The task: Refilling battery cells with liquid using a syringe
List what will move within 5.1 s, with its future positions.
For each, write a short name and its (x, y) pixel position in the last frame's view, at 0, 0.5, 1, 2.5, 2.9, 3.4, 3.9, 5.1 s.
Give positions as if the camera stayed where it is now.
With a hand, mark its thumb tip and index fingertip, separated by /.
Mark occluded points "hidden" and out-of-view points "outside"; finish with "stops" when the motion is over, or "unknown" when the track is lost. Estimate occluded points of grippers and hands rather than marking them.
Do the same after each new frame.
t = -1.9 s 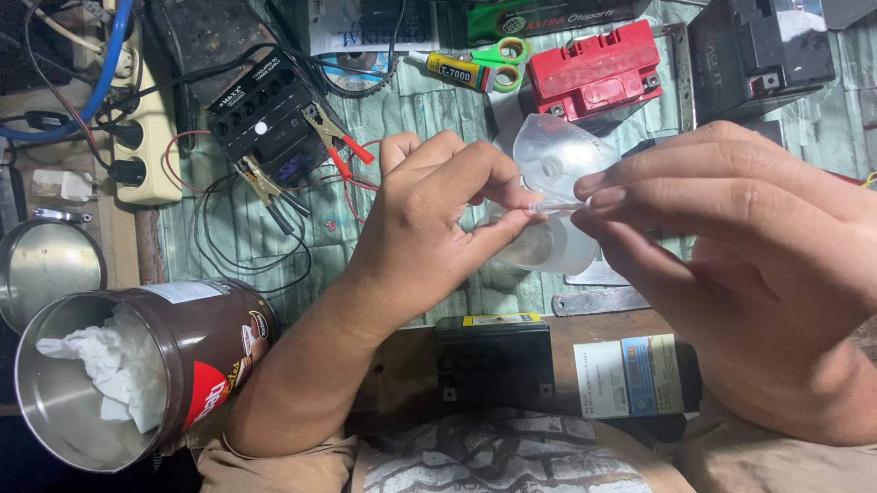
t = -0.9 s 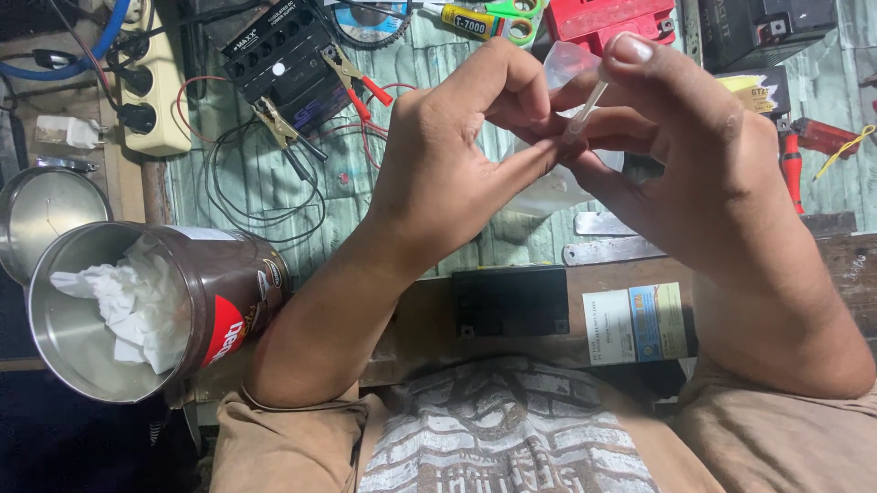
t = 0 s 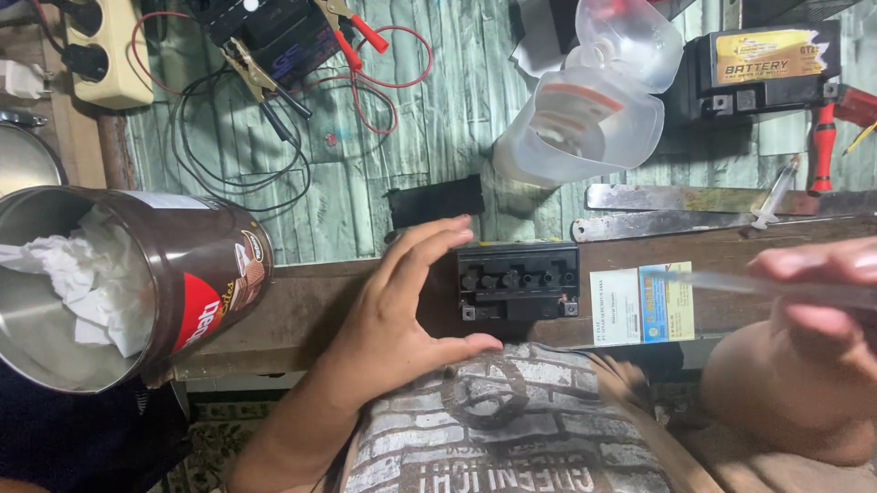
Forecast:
thin clear syringe with white plunger and blue needle hub: (802, 292) (670, 312) (628, 301) (616, 298) (623, 300) stops
left hand: (499, 342)/(468, 236) (519, 313)/(480, 228) stops
right hand: (821, 299)/(844, 275) (633, 323)/(636, 295) (618, 318)/(609, 282) (745, 318)/(607, 293) (610, 308)/(607, 284) (616, 309)/(611, 289) (643, 319)/(616, 287) (616, 307)/(628, 298)

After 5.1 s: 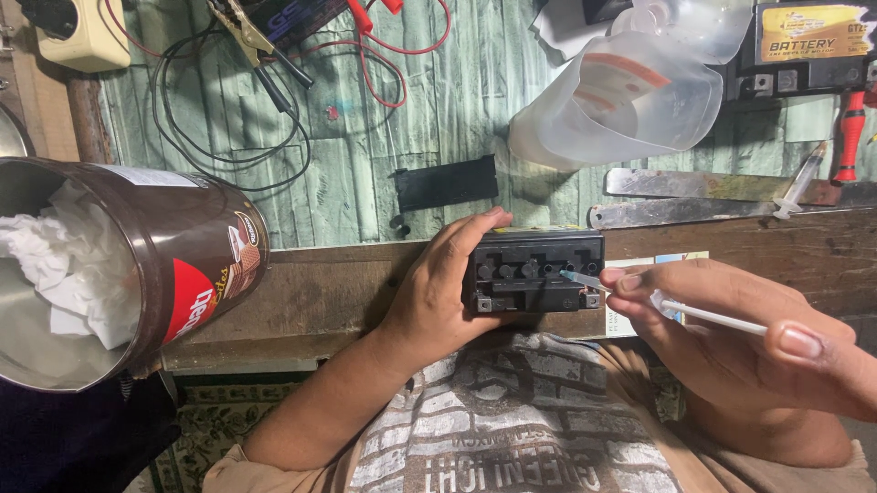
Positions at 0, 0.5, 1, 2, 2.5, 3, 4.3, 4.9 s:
thin clear syringe with white plunger and blue needle hub: (652, 300) (652, 300) (652, 300) (651, 298) (652, 296) (652, 296) (649, 298) (714, 296)
right hand: (638, 304)/(653, 295) (635, 301)/(636, 294) (630, 298)/(643, 300) (621, 297)/(754, 323) (623, 302)/(741, 320) (635, 303)/(727, 318) (622, 302)/(685, 303) (679, 298)/(829, 288)

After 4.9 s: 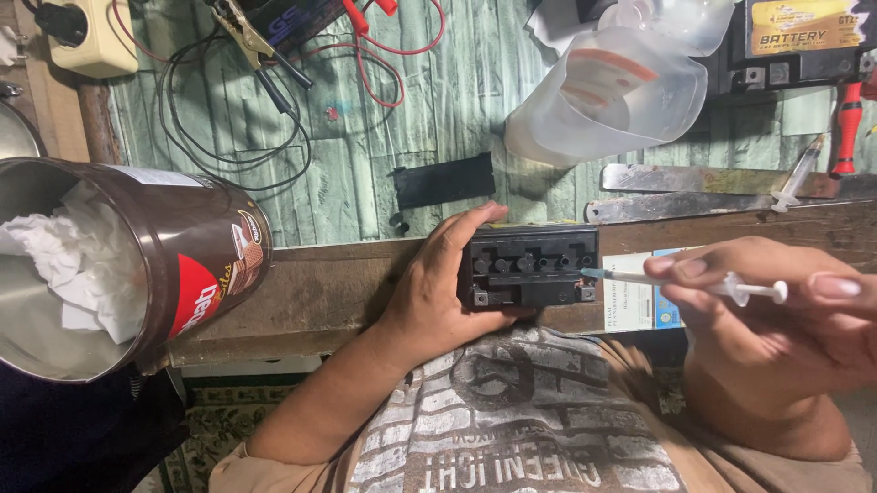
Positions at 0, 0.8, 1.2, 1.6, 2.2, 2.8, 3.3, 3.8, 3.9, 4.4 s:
thin clear syringe with white plunger and blue needle hub: (699, 285) (820, 31) (722, 11) (697, 16) (673, 20) stops
left hand: (527, 310)/(492, 212) (613, 167)/(583, 30) (701, 68)/outside (678, 44)/outside (638, 59)/outside (650, 36)/outside (640, 43)/outside (636, 43)/outside (640, 41)/outside (652, 38)/outside
right hand: (667, 288)/(808, 274) (816, 16)/(800, 20) (661, 24)/outside (679, 20)/outside (671, 22)/(698, 2) (676, 8)/(680, 18) (675, 13)/(687, 15) (675, 13)/(698, 13) (678, 7)/(697, 11) outside/(712, 8)

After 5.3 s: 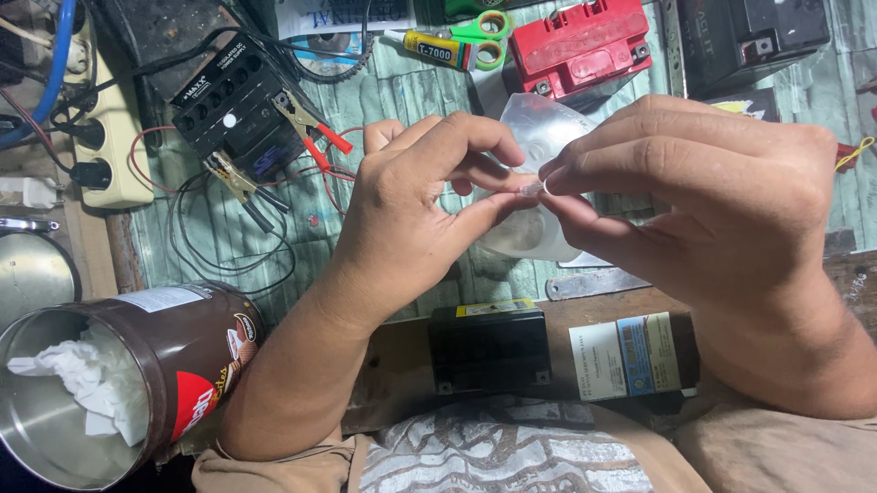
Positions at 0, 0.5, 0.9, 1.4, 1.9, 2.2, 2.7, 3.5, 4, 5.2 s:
thin clear syringe with white plunger and blue needle hub: (533, 188) (533, 190) (532, 191) (532, 191) (535, 194) (537, 197) (536, 195) (534, 196) (535, 198) (522, 203)
left hand: (541, 193)/(513, 168) (538, 194)/(515, 171) (538, 194)/(514, 171) (540, 194)/(513, 173) (540, 194)/(513, 176) (543, 197)/(513, 179) (537, 197)/(504, 184) (535, 199)/(505, 188) (538, 199)/(505, 189) (539, 211)/(503, 185)
right hand: (529, 182)/(562, 185) (532, 185)/(567, 183) (532, 187)/(569, 185) (539, 192)/(572, 184) (554, 200)/(580, 188) (560, 204)/(589, 192) (558, 199)/(589, 191) (560, 196)/(604, 192) (572, 199)/(613, 197) (555, 201)/(601, 160)

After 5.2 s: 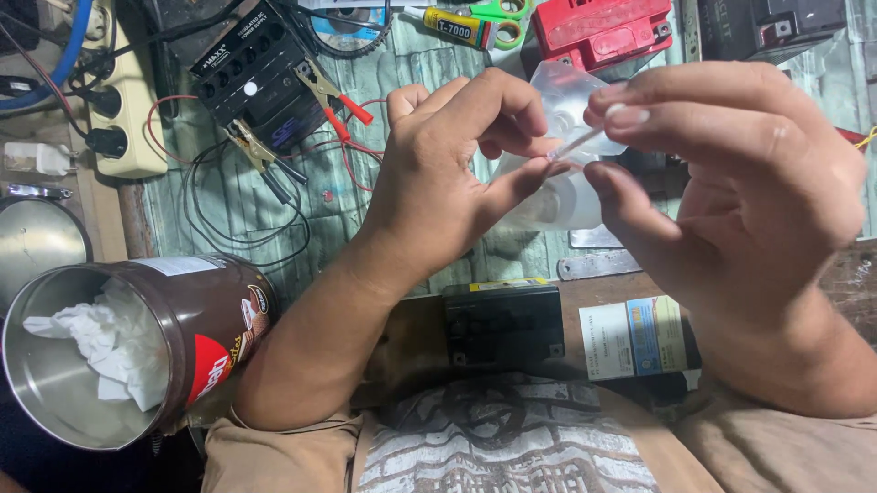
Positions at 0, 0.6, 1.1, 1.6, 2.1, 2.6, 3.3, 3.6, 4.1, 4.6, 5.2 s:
thin clear syringe with white plunger and blue needle hub: (556, 156) (567, 184) (565, 205) (617, 156) (640, 160) (774, 169) (665, 347) (642, 351) (627, 350) (618, 353) (616, 353)
left hand: (573, 165)/(536, 141) (557, 188)/(537, 159) (561, 238)/(515, 191) (475, 385)/(468, 338) (464, 399)/(486, 328) (428, 350)/(428, 313) (464, 367)/(434, 301) (476, 373)/(434, 299) (478, 365)/(436, 300) stops
right hand: (591, 153)/(642, 107) (556, 208)/(666, 123) (559, 196)/(657, 142) (587, 154)/(785, 67) (614, 157)/(679, 147) (757, 182)/(751, 156) (646, 342)/(701, 338) (629, 348)/(626, 340) (617, 346)/(621, 332) (607, 348)/(602, 342) (610, 352)/(601, 342)

